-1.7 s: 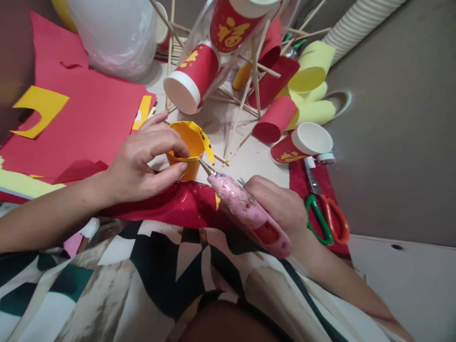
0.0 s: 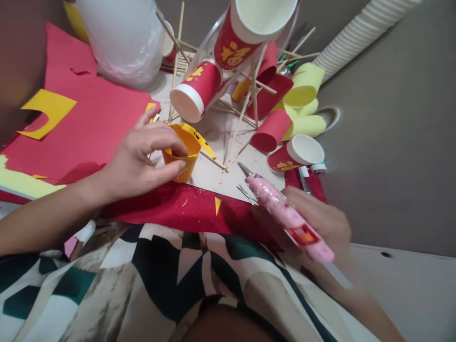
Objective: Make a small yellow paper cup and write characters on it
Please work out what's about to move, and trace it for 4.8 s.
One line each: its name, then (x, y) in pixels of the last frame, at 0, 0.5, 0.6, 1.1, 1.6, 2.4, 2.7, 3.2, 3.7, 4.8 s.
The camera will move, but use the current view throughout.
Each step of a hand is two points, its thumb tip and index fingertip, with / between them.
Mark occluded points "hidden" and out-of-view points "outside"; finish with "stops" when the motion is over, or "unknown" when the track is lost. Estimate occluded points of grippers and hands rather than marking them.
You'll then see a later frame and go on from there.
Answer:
small yellow paper cup: (182, 154) (188, 204) (189, 210) (186, 214) (185, 215) (186, 214) (186, 213) (186, 212) (186, 213) (191, 212)
left hand: (186, 161)/(182, 163) (186, 184)/(185, 178) (188, 191)/(188, 186) (193, 202)/(195, 199) (193, 206)/(194, 204) (193, 206)/(195, 204) (193, 206)/(194, 206) (193, 205)/(190, 202) (196, 208)/(192, 205) (198, 194)/(200, 192)

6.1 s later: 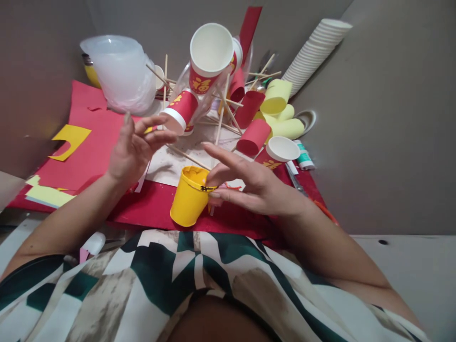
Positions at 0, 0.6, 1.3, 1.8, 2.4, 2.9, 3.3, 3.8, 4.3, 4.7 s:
small yellow paper cup: (190, 197) (191, 168) (183, 163) (185, 164) (185, 164) (185, 164) (191, 156) (223, 169) (229, 158) (228, 161)
left hand: (142, 117)/(164, 126) (163, 136)/(167, 138) (184, 186)/(178, 127) (147, 159)/(141, 180) (168, 160)/(171, 163) (181, 161)/(165, 187) (203, 161)/(199, 155) (221, 165)/(218, 161) (234, 157)/(225, 162) (228, 154)/(220, 162)
right hand: (215, 193)/(202, 146) (213, 165)/(203, 123) (257, 141)/(261, 145) (266, 150)/(259, 173) (265, 144)/(256, 161) (260, 151)/(256, 155) (261, 151)/(261, 171) (219, 197)/(227, 122) (213, 180)/(231, 123) (214, 178)/(233, 125)

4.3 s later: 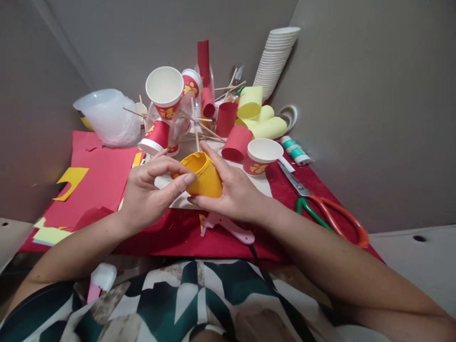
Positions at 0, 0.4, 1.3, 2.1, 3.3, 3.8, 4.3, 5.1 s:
small yellow paper cup: (200, 176) (202, 178) (198, 183) (204, 173) (196, 181) (193, 183) (192, 177) (191, 176)
left hand: (193, 177)/(188, 183) (189, 175)/(188, 183) (192, 185)/(184, 195) (198, 185)/(183, 146) (192, 200)/(209, 168) (206, 199)/(205, 169) (207, 197)/(196, 159) (204, 200)/(197, 153)
right hand: (190, 199)/(197, 143) (192, 197)/(199, 145) (192, 200)/(194, 151) (192, 175)/(198, 145) (204, 176)/(208, 173) (197, 185)/(204, 185) (198, 181)/(203, 184) (202, 181)/(201, 191)

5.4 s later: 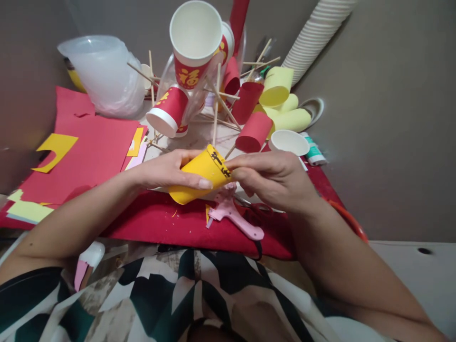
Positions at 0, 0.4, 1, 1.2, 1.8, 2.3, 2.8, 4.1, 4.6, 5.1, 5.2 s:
small yellow paper cup: (200, 175) (207, 165) (209, 165) (209, 163) (210, 162) (204, 150) (207, 160) (204, 162) (209, 159) (233, 152) (229, 154)
left hand: (215, 187)/(223, 167) (216, 185)/(214, 146) (219, 191)/(223, 160) (221, 190)/(220, 157) (219, 185)/(213, 139) (219, 177)/(207, 133) (222, 179)/(214, 146) (220, 176)/(215, 150) (225, 184)/(215, 133) (198, 138)/(197, 133) (186, 123)/(184, 137)
right hand: (228, 172)/(218, 180) (215, 166)/(218, 177) (240, 154)/(225, 176) (242, 148)/(221, 172) (246, 157)/(226, 172) (302, 115)/(272, 141) (247, 147)/(270, 107) (218, 172)/(234, 123) (212, 168)/(238, 107) (227, 154)/(270, 84) (225, 157)/(265, 88)

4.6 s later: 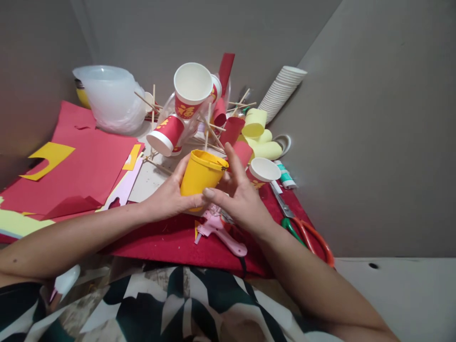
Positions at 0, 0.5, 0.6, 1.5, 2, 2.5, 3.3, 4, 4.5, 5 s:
small yellow paper cup: (202, 178) (222, 174) (219, 175) (202, 176) (182, 181) (179, 181) (185, 196) (182, 203) (185, 205) (182, 208)
left hand: (215, 201)/(207, 156) (194, 160)/(193, 155) (186, 148)/(183, 158) (202, 188)/(199, 188) (178, 196)/(170, 198) (175, 195)/(168, 193) (190, 220)/(182, 214) (179, 185)/(181, 193) (182, 189)/(186, 193) (177, 193)/(171, 198)
right hand: (204, 186)/(226, 139) (217, 175)/(249, 127) (216, 177)/(245, 129) (203, 193)/(223, 142) (227, 174)/(225, 186) (228, 171)/(227, 176) (199, 188)/(200, 196) (191, 189)/(194, 195) (192, 181)/(198, 190) (187, 190)/(197, 201)

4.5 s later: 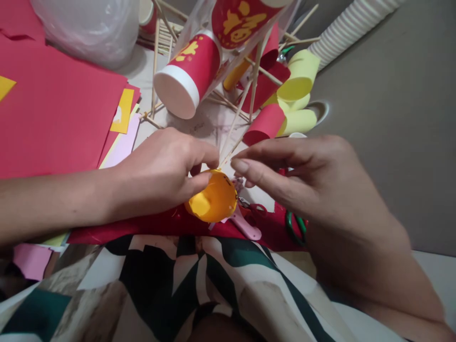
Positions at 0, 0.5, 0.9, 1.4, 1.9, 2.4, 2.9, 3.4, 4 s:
small yellow paper cup: (211, 196) (208, 201) (210, 196) (211, 201) (210, 200) (210, 198) (210, 203) (203, 201) (205, 202)
left hand: (207, 173)/(211, 177) (199, 178)/(192, 185) (203, 176)/(191, 183) (197, 177)/(187, 192) (205, 175)/(196, 185) (199, 172)/(191, 182) (194, 177)/(187, 192) (193, 172)/(180, 187) (189, 181)/(178, 194)
right hand: (234, 167)/(235, 178) (217, 177)/(230, 192) (217, 178)/(239, 194) (226, 183)/(248, 203) (218, 182)/(227, 187) (216, 177)/(226, 185) (226, 189)/(233, 202) unknown

